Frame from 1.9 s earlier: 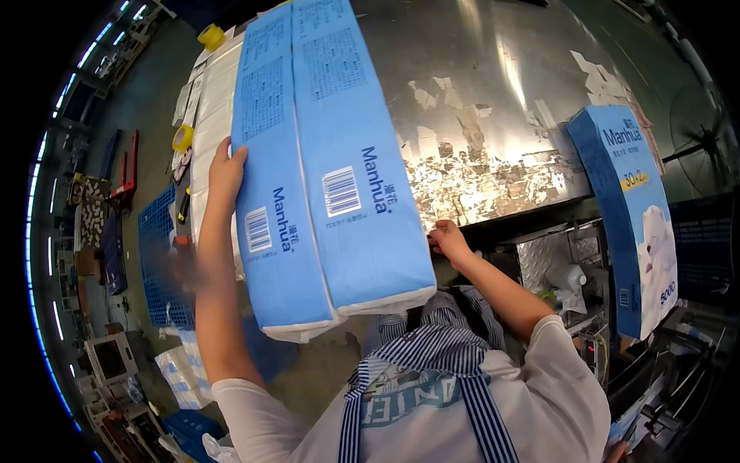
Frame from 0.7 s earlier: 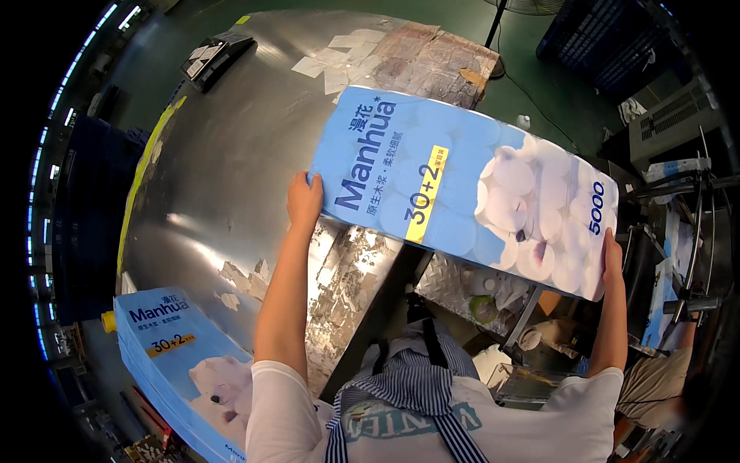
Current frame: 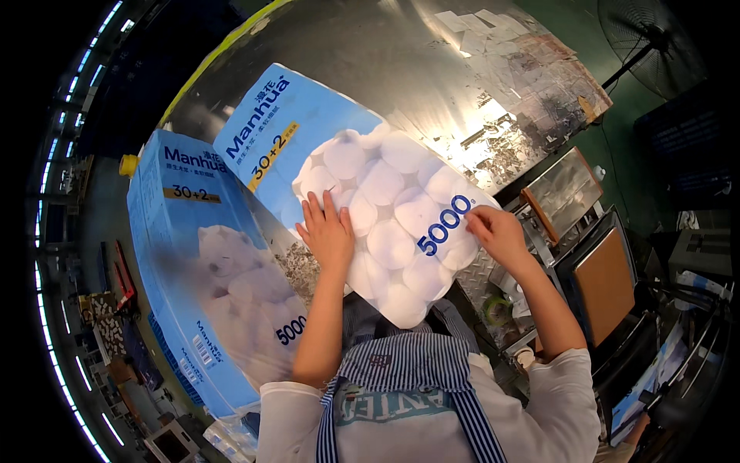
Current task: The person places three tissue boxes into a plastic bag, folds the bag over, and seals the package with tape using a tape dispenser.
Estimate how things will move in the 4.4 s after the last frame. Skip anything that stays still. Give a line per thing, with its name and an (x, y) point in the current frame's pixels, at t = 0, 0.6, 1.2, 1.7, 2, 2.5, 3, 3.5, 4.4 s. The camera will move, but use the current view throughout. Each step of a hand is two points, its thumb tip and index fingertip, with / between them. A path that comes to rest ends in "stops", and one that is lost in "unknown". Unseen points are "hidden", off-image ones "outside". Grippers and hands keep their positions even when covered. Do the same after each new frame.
blue Manhua tissue pack: (353, 191) (323, 212) (317, 265) (318, 264) (320, 261) (319, 262) (320, 263) (333, 240) (341, 242)
left hand: (344, 212)/(326, 194) (378, 297)/(361, 276) (378, 350)/(345, 330) (374, 350)/(345, 331) (375, 351)/(345, 332) (375, 351)/(344, 334) (364, 352)/(349, 335) (358, 324)/(369, 319) (353, 320)/(363, 311)
right hand: (471, 218)/(471, 220) (438, 167)/(455, 172) (439, 238)/(455, 240) (439, 239)/(454, 242) (440, 240)/(453, 241) (439, 240)/(453, 242) (440, 240)/(453, 241) (439, 242)/(451, 244) (440, 235)/(450, 233)

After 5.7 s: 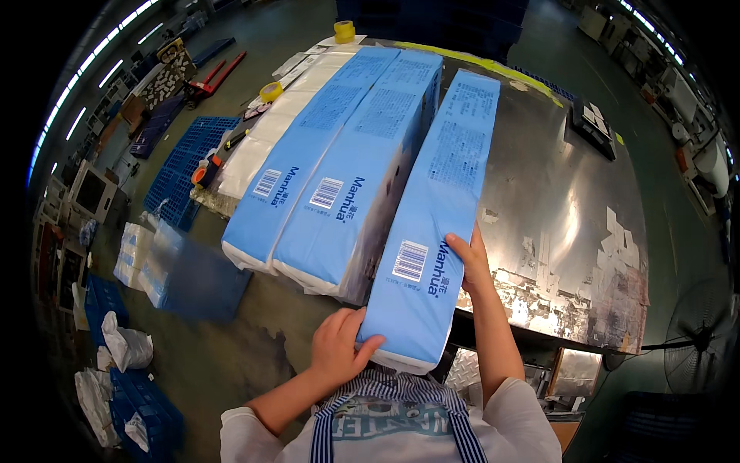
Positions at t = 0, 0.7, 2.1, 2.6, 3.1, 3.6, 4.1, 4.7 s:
blue Manhua tissue pack: (310, 141) (310, 141) (310, 141) (298, 160) (296, 175) (311, 176) (321, 204) (321, 204)
blue Manhua tissue pack: (364, 162) (352, 174) (366, 191) (349, 211) (349, 211) (365, 202) (371, 205) (371, 205)
blue Manhua tissue pack: (442, 214) (351, 273) (433, 218) (434, 224) (440, 219) (420, 214) (416, 199) hidden
left hand: (382, 339)/(366, 312) (320, 295)/(316, 287) (353, 196)/(344, 179) (285, 246)/(277, 239) (276, 303)/(269, 301) (273, 188)/(302, 194) (282, 327)/(285, 329) (195, 338)/(197, 336)
right hand: (450, 236)/(459, 210) (359, 314)/(342, 290) (449, 247)/(458, 219) (464, 246)/(459, 226) (470, 242)/(458, 235) (468, 246)/(457, 235) (433, 134)/(442, 120) (170, 222)/(174, 221)

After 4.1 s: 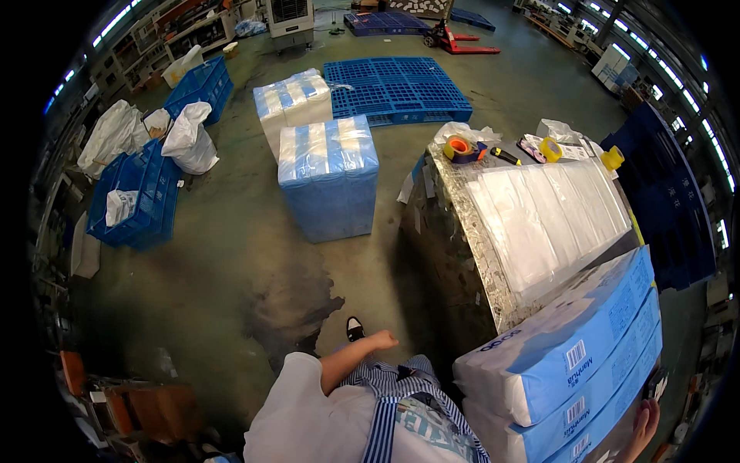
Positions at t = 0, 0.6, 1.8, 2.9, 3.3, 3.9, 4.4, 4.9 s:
wrapped blue and white tissue bundle: (328, 176) (328, 176) (307, 186) (207, 181) (208, 166) (224, 125) (221, 118) (213, 108)
left hand: (399, 343)/(393, 341) (293, 248)/(295, 248) (256, 163)/(262, 179) (185, 204)/(199, 207) (182, 196)/(197, 203) (202, 117)/(195, 120) (196, 115)/(192, 114) (187, 115)/(183, 119)
right hand: (651, 406)/(655, 396) (414, 156)/(414, 158) (334, 151)/(354, 166) (197, 147)/(204, 142) (206, 132)/(215, 134) (243, 111)/(248, 119) (236, 107)/(243, 113) (224, 101)/(232, 96)

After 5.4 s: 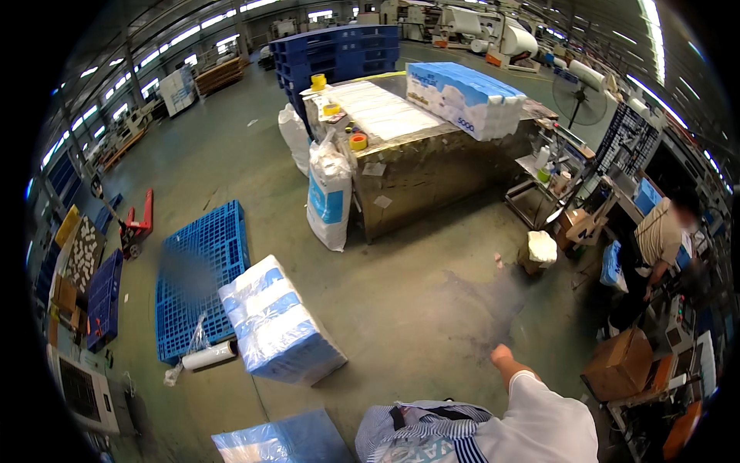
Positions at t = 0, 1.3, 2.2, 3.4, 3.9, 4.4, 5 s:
blue Manhua tissue pack: (453, 101) (453, 101) (453, 101) (452, 80) (456, 77) (470, 109) (470, 109)
blue Manhua tissue pack: (474, 86) (474, 86) (474, 86) (472, 80) (475, 79) (496, 97) (496, 97)
blue Manhua tissue pack: hidden (585, 132) (585, 132) (526, 94) (497, 84) stops
left hand: (320, 451)/(316, 448) (437, 228)/(435, 232) (414, 145)/(410, 151) (457, 90)/(446, 90) (461, 88)/(451, 87) (451, 109)/(449, 113) (412, 129)/(409, 129)
right hand: (493, 353)/(496, 352) (507, 315)/(506, 320) (533, 110)/(531, 111) (547, 116)/(547, 121) (513, 111)/(512, 110) (512, 133)/(508, 129) (540, 165)/(537, 165)

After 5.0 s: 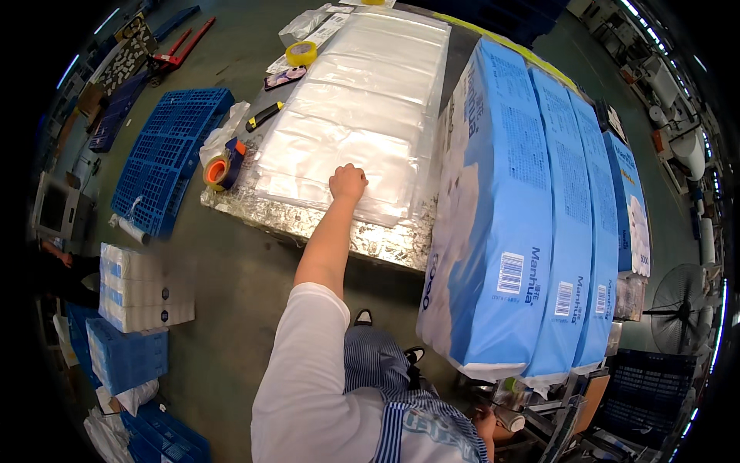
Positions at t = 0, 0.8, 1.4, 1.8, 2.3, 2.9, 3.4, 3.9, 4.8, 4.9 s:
large clear plastic bag: (353, 116) (351, 187) (346, 383) (374, 410) (350, 450) (323, 443) (331, 423) (274, 385) (428, 448) (435, 440)
left hand: (365, 187)/(361, 181) (352, 245)/(355, 250) (275, 403)/(252, 403) (356, 442)/(354, 440) (273, 429)/(271, 429) (251, 419)/(261, 423) (260, 393)/(260, 394) (268, 433)/(265, 431) (308, 391)/(325, 375) (325, 384)/(343, 370)
right hand: (479, 414)/(480, 408) (396, 374)/(417, 343) (424, 403)/(420, 404) (449, 415)/(442, 410) (456, 416)/(462, 410) (430, 427)/(426, 428) (415, 387)/(422, 388) (389, 417)/(389, 409) (515, 445)/(518, 432) (517, 437)/(522, 425)

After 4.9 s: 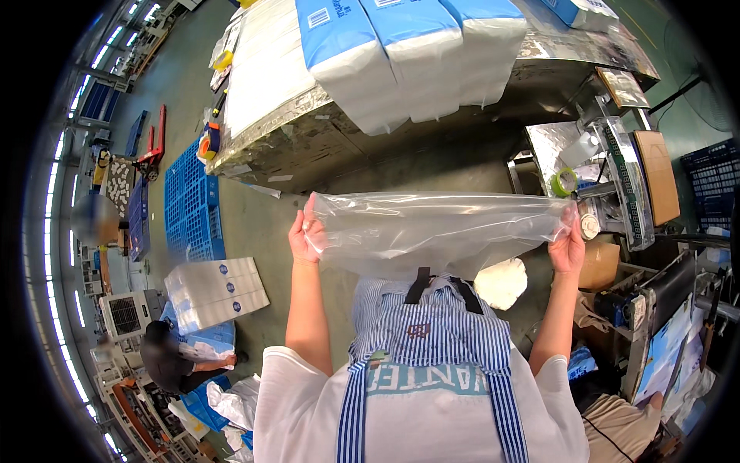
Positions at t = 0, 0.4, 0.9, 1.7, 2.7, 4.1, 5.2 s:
large clear plastic bag: (437, 231) (444, 187) (430, 141) (409, 111) (417, 68) (402, 43) (421, 64)
left hand: (298, 211)/(312, 195) (318, 169)/(324, 182) (321, 92)/(336, 90) (314, 123)/(310, 118) unknown
right hand: (575, 219)/(573, 205) (557, 155)/(552, 156) (525, 91)/(524, 91) (524, 55)/(520, 50) (479, 2)/(477, 6) outside outside/(503, 4)

